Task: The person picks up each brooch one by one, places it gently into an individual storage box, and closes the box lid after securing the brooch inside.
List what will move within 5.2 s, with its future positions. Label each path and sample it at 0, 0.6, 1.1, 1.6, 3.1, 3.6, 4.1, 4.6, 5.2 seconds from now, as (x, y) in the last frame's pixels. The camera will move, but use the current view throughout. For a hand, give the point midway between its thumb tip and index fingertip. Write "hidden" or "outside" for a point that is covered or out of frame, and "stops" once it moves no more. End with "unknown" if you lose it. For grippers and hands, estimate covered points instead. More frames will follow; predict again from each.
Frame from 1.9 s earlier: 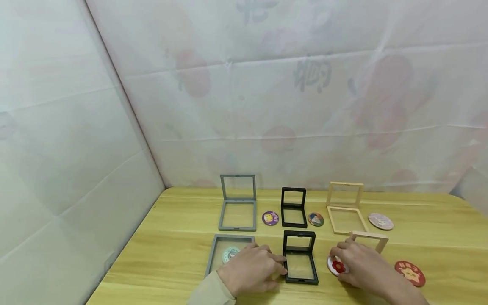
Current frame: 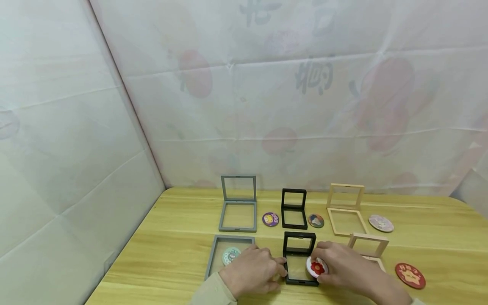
white brooch with red flower: (317, 267) (309, 268) (306, 267) (301, 267) stops
left hand: (289, 291) (289, 290) (289, 290) (289, 289) (280, 259) (286, 240) (291, 235) (292, 239) (291, 242)
right hand: (319, 275) (312, 276) (310, 278) (305, 277) (323, 267) (320, 248) (316, 241) (312, 241) (313, 243)

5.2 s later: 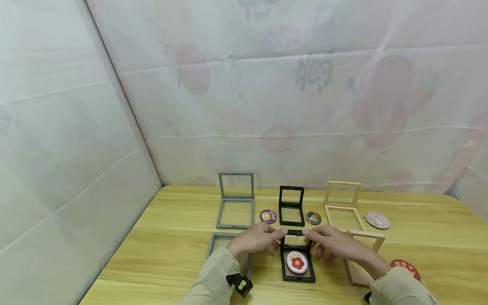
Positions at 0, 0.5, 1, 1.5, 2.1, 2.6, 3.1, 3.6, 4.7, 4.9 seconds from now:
left hand: (289, 239) (290, 246) (291, 250) (291, 253) (291, 261) (289, 273) (288, 277) (286, 279) (287, 269) (286, 269)
right hand: (310, 240) (311, 245) (312, 251) (311, 257) (311, 264) (309, 271) (309, 275) (309, 276) (309, 268) (309, 267)

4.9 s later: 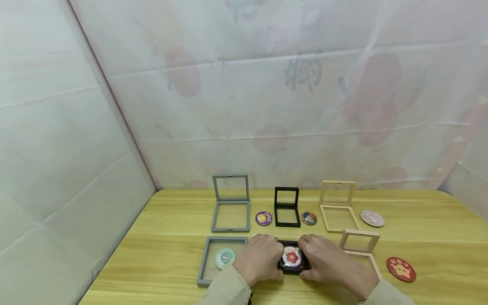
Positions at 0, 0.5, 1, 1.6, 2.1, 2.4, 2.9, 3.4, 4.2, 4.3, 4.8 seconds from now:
left hand: (282, 271) (283, 272) (284, 272) (292, 258) (300, 259) (306, 263) (309, 262) (314, 266) (326, 271) (328, 272) (336, 274)
right hand: (305, 268) (304, 267) (304, 267) (303, 265) (316, 263) (322, 263) (338, 264) (351, 263) (381, 262) (385, 262) (392, 263)

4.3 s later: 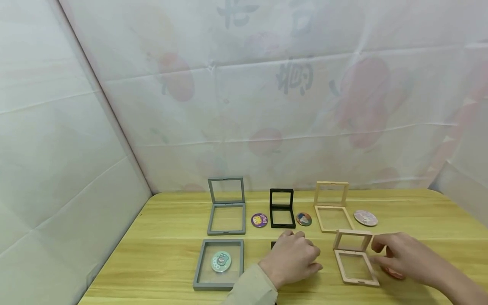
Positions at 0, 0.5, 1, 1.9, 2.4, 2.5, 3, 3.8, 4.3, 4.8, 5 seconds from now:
red brooch with yellow star: (394, 271) (394, 271) (394, 271) (392, 264) (392, 265) (392, 265) (393, 265) (384, 260) (378, 261) (371, 262) (370, 264)
left hand: (322, 271) (331, 273) (338, 273) (349, 286) (347, 291) stops
right hand: (378, 261) (385, 261) (389, 260) (393, 271) (392, 273) (393, 274) (393, 272) (385, 269) (380, 269) (372, 270) (372, 271)

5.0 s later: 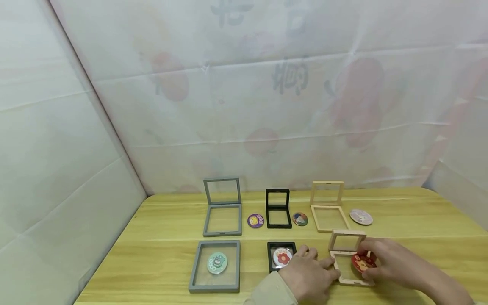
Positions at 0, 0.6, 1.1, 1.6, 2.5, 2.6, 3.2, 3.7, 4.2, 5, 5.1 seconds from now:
red brooch with yellow star: (365, 263) (360, 267) (354, 266) stops
left hand: (344, 293) (343, 292) (343, 293) (343, 292) (344, 291) (344, 291) (337, 271) (333, 258) (332, 244) (337, 242) (336, 241)
right hand: (367, 270) (363, 275) (357, 275) (354, 276) (353, 274) (353, 274) (370, 264) (380, 251) (375, 245) (363, 238) (361, 239)

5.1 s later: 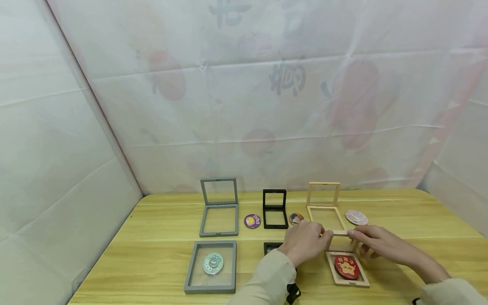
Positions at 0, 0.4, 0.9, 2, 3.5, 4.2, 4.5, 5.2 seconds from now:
left hand: (332, 242) (334, 241) (336, 248) (343, 271) (344, 284) (347, 287) (346, 279) (306, 240)
right hand: (357, 239) (357, 240) (358, 246) (359, 264) (356, 272) (357, 277) (354, 269) (341, 236)

